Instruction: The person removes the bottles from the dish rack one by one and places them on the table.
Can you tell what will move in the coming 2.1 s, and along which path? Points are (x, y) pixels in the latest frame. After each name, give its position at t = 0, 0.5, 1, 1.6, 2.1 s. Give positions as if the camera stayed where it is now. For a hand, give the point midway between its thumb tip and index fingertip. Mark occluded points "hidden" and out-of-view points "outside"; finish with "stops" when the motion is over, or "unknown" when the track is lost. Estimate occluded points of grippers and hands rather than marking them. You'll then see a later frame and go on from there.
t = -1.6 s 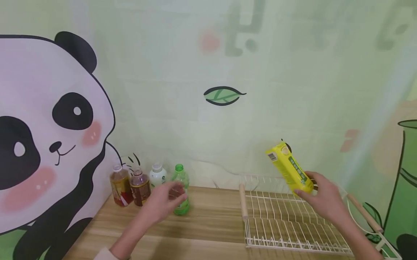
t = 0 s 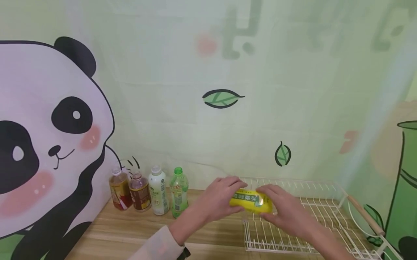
yellow drink bottle: (250, 200) (247, 202) (244, 201) (223, 196) (218, 199)
left hand: (240, 192) (239, 196) (237, 195) (219, 190) (214, 191)
right hand: (251, 197) (249, 198) (250, 195) (266, 211) (263, 234)

